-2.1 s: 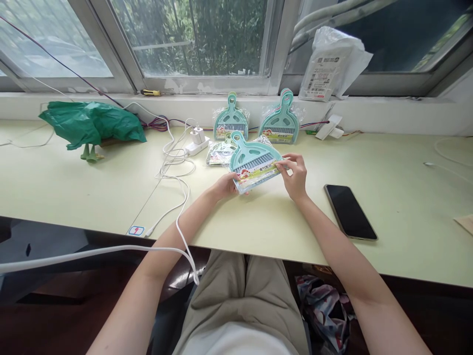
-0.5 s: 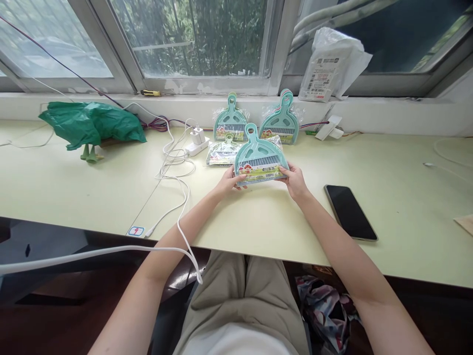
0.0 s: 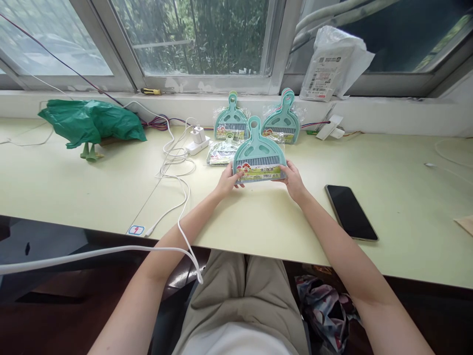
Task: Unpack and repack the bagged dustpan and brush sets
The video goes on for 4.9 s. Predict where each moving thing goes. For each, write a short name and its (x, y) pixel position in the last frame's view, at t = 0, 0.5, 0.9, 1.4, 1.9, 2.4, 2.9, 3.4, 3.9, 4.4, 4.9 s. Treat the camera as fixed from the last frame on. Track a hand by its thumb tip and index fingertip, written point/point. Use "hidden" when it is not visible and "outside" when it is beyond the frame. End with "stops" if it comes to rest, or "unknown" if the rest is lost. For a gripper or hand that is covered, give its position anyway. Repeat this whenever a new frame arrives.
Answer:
left hand: (245, 172)/(241, 166) (246, 172)/(242, 167) (244, 170)/(242, 167) (245, 170)/(241, 166) (244, 171)/(241, 165) (249, 175)/(240, 166) (245, 175)/(239, 166) (241, 176)/(240, 166) (237, 177)/(240, 166) (234, 179)/(238, 165) (233, 175)/(234, 161)
right hand: (278, 166)/(278, 162) (271, 169)/(277, 163) (274, 167)/(274, 164) (276, 166)/(273, 165) (275, 171)/(273, 168) (273, 171)/(273, 168) (271, 171)/(269, 171) (266, 179)/(269, 171) (271, 178)/(269, 171) (269, 178)/(268, 171) (273, 172)/(275, 168)

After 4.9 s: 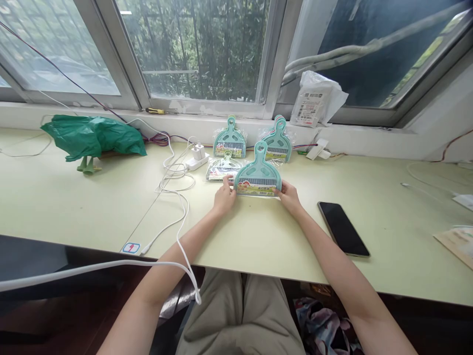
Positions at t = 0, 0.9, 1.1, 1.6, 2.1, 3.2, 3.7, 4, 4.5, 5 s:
bagged teal dustpan and brush set: (258, 175) (285, 158) (281, 154) (274, 148) (274, 147) hidden hidden hidden (273, 146) (275, 146)
right hand: (270, 189)/(272, 185) (293, 173)/(296, 171) (291, 168)/(292, 168) (286, 161)/(288, 159) (285, 159)/(290, 158) unknown

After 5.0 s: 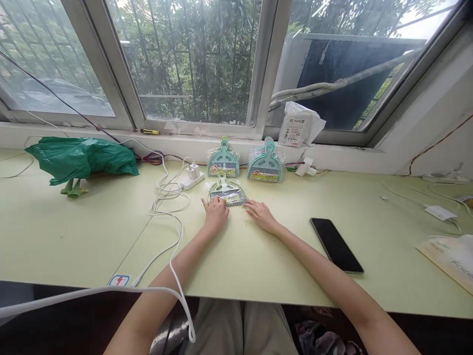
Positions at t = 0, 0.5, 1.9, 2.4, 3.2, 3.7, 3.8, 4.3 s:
light green dustpan: (226, 192) (231, 200) (245, 197) (248, 200) (246, 200) (247, 199) (247, 198) (245, 195)
light green hand brush: (227, 192) (231, 201) (245, 199) (248, 202) (247, 202) (248, 201) (247, 201) (246, 197)
clear plastic bag: (226, 193) (230, 202) (245, 201) (247, 204) (246, 204) (247, 203) (247, 203) (245, 199)
colorful paper label card: (230, 198) (231, 209) (248, 209) (250, 211) (249, 210) (250, 209) (250, 209) (249, 205)
left hand: (225, 206)/(227, 204) (216, 204)/(209, 194) (236, 220)/(241, 207) (238, 221)/(243, 208) (235, 218)/(239, 207) (234, 216)/(239, 205) stops
right hand: (247, 210)/(243, 206) (254, 218)/(250, 209) (255, 222)/(246, 214) (253, 223)/(253, 222) (257, 220)/(255, 225) (259, 220)/(256, 222) (259, 220)/(256, 221) (256, 222)/(254, 218)

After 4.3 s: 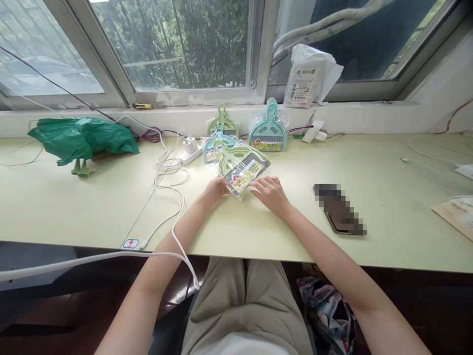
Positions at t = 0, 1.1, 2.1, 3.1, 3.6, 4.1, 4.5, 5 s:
right hand: (252, 190)/(250, 186) (249, 198)/(246, 200) (251, 197)/(243, 197) (264, 180)/(261, 180) (265, 181)/(263, 176) (270, 175)/(272, 172) (274, 173)/(276, 174) (275, 177)/(276, 173)

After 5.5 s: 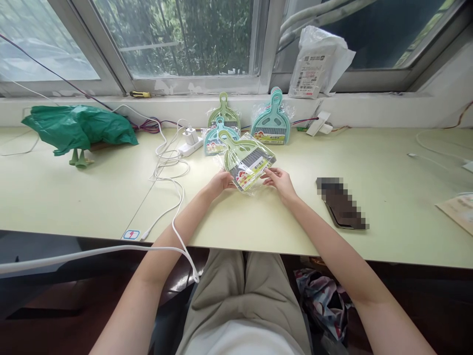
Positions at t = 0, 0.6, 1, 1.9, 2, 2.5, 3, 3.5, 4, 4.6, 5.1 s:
light green dustpan: (247, 162) (254, 166) (253, 167) (264, 164) (264, 164) (261, 165) (246, 171) (245, 176) (251, 182) (260, 191) (261, 195)
light green hand brush: (248, 163) (255, 166) (255, 167) (265, 164) (265, 164) (263, 165) (246, 172) (244, 177) (249, 182) (258, 190) (258, 194)
clear plastic bag: (246, 165) (252, 170) (249, 169) (212, 151) (210, 146) (212, 162) stops
colorful paper label card: (253, 172) (262, 174) (262, 172) (269, 171) (269, 171) (266, 172) (256, 181) (285, 163) (301, 162) stops
left hand: (233, 179)/(237, 170) (234, 165)/(240, 170) (229, 163)/(234, 168) (212, 164)/(224, 164) (208, 161)/(219, 159) (218, 163)/(229, 165) (232, 167)/(234, 167) (230, 165)/(235, 167) (237, 170)/(241, 175) (250, 181)/(250, 176) (249, 180)/(252, 181)
right hand: (264, 169)/(266, 172) (267, 169)/(271, 165) (267, 168)/(270, 164) (276, 168)/(278, 164) (276, 168)/(278, 165) (274, 169)/(276, 165) (263, 176)/(260, 177) (293, 166)/(290, 168) (297, 167)/(295, 164) (256, 178)/(260, 176) (254, 183)/(261, 185)

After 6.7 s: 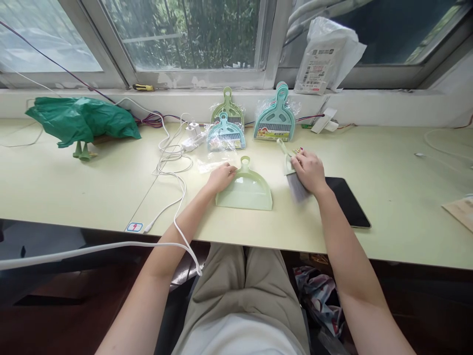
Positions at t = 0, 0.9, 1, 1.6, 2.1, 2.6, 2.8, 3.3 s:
light green dustpan: (245, 189) (242, 188) (242, 188) (242, 188) (241, 187) (242, 188) (245, 185) (256, 185)
light green hand brush: (296, 176) (286, 187) (287, 186) (287, 186) (285, 187) (288, 189) (289, 184) (279, 182)
left hand: (235, 172)/(238, 171) (229, 166)/(231, 169) (228, 165)/(230, 168) (226, 166)/(229, 169) (233, 168)/(232, 170) (233, 170)/(230, 173) (231, 170)/(229, 174) (240, 177)/(237, 183)
right hand: (292, 160)/(292, 167) (286, 171)/(287, 174) (290, 168)/(290, 171) (309, 159)/(306, 161) (282, 170)/(285, 173) (282, 178)/(284, 172) (283, 172)/(287, 168) (275, 171)/(278, 170)

